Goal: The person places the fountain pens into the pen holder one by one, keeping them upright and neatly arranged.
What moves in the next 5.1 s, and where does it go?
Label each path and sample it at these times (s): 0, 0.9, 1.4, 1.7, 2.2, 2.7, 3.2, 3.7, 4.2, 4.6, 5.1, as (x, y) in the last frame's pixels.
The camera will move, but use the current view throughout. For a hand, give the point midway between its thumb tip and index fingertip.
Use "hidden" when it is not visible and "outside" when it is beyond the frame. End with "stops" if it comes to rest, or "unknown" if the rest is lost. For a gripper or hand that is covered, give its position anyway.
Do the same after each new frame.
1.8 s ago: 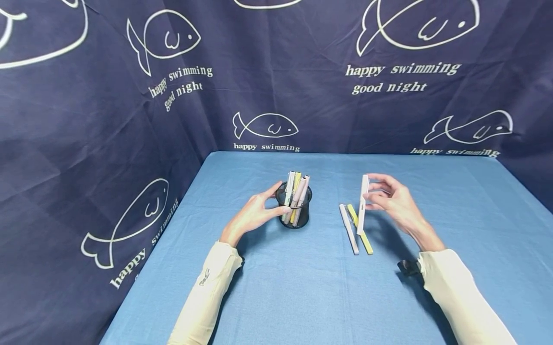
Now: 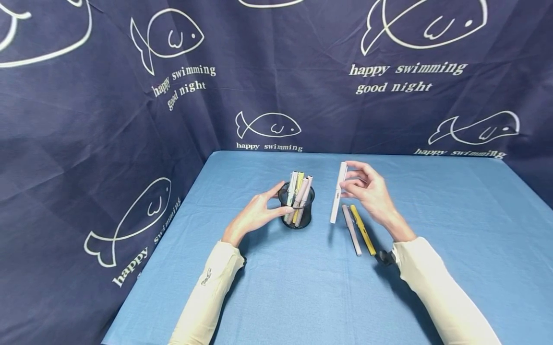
pale pink fountain pen: (338, 193) (329, 188) (324, 185) (321, 183) (318, 180) (316, 175) (316, 175) (315, 175) (314, 178) (314, 179) (307, 198)
right hand: (349, 173) (340, 169) (336, 167) (333, 165) (331, 161) (331, 157) (330, 157) (329, 158) (328, 161) (326, 163) (327, 169)

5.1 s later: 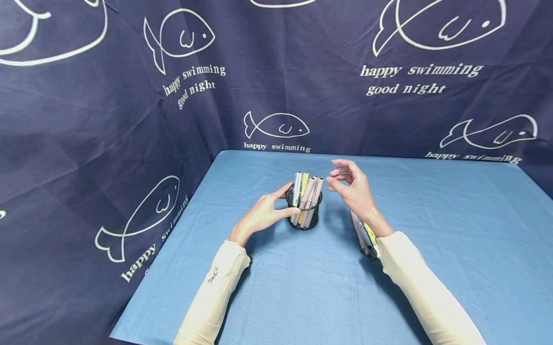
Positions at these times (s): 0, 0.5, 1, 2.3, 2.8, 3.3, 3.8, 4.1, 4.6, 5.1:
right hand: (336, 170) (346, 171) (352, 174) (382, 189) (387, 191) (387, 194) (384, 198) (384, 198) (381, 202) (378, 205)

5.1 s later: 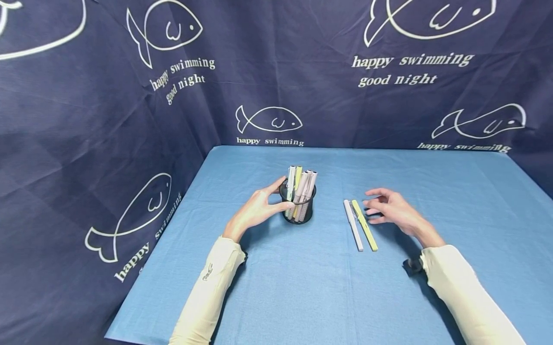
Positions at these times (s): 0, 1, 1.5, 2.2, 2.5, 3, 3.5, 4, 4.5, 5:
yellow fountain pen: (365, 225) (365, 225) (365, 225) (364, 225) (364, 226) (364, 225) (366, 224) (366, 222) (366, 215) (366, 209)
right hand: (372, 198) (364, 205) (361, 207) (360, 209) (360, 209) (360, 210) (363, 209) (366, 204) (369, 197) (372, 192)

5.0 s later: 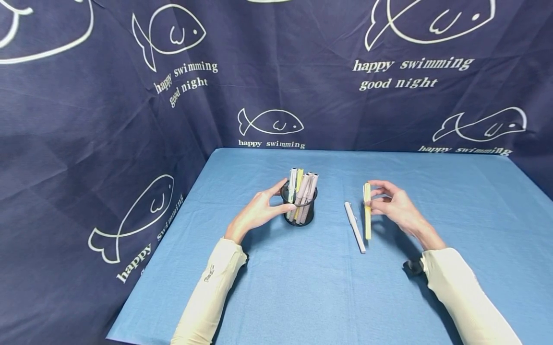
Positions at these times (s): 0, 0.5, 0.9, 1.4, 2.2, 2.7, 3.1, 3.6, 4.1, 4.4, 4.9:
yellow fountain pen: (367, 211) (366, 204) (362, 202) (355, 198) (343, 192) (337, 186) (333, 185) (328, 182) (324, 179) (322, 176) (321, 174)
right hand: (373, 194) (373, 187) (368, 184) (361, 180) (350, 174) (346, 167) (342, 166) (337, 163) (334, 160) stops

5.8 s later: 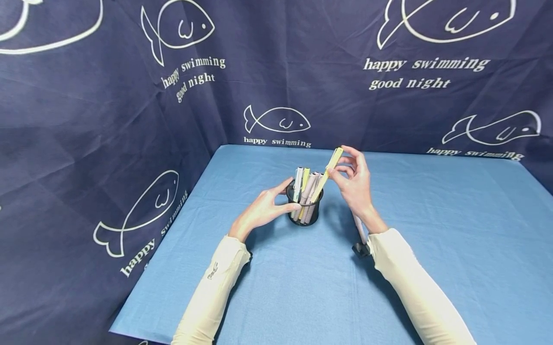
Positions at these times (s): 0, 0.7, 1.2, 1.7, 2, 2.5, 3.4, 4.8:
yellow fountain pen: (327, 174) (313, 201) stops
right hand: (341, 159) (343, 162) (351, 165) (359, 168) (362, 171) (367, 177) (374, 185) (371, 196)

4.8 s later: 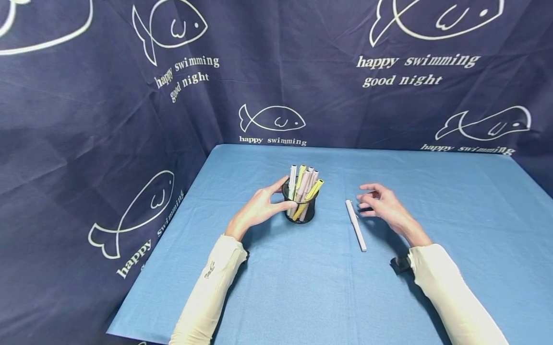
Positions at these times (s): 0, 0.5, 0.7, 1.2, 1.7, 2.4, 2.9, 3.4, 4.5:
right hand: (365, 193) (364, 197) (363, 199) (359, 202) (358, 204) (354, 208) (355, 209) (356, 207) (358, 198)

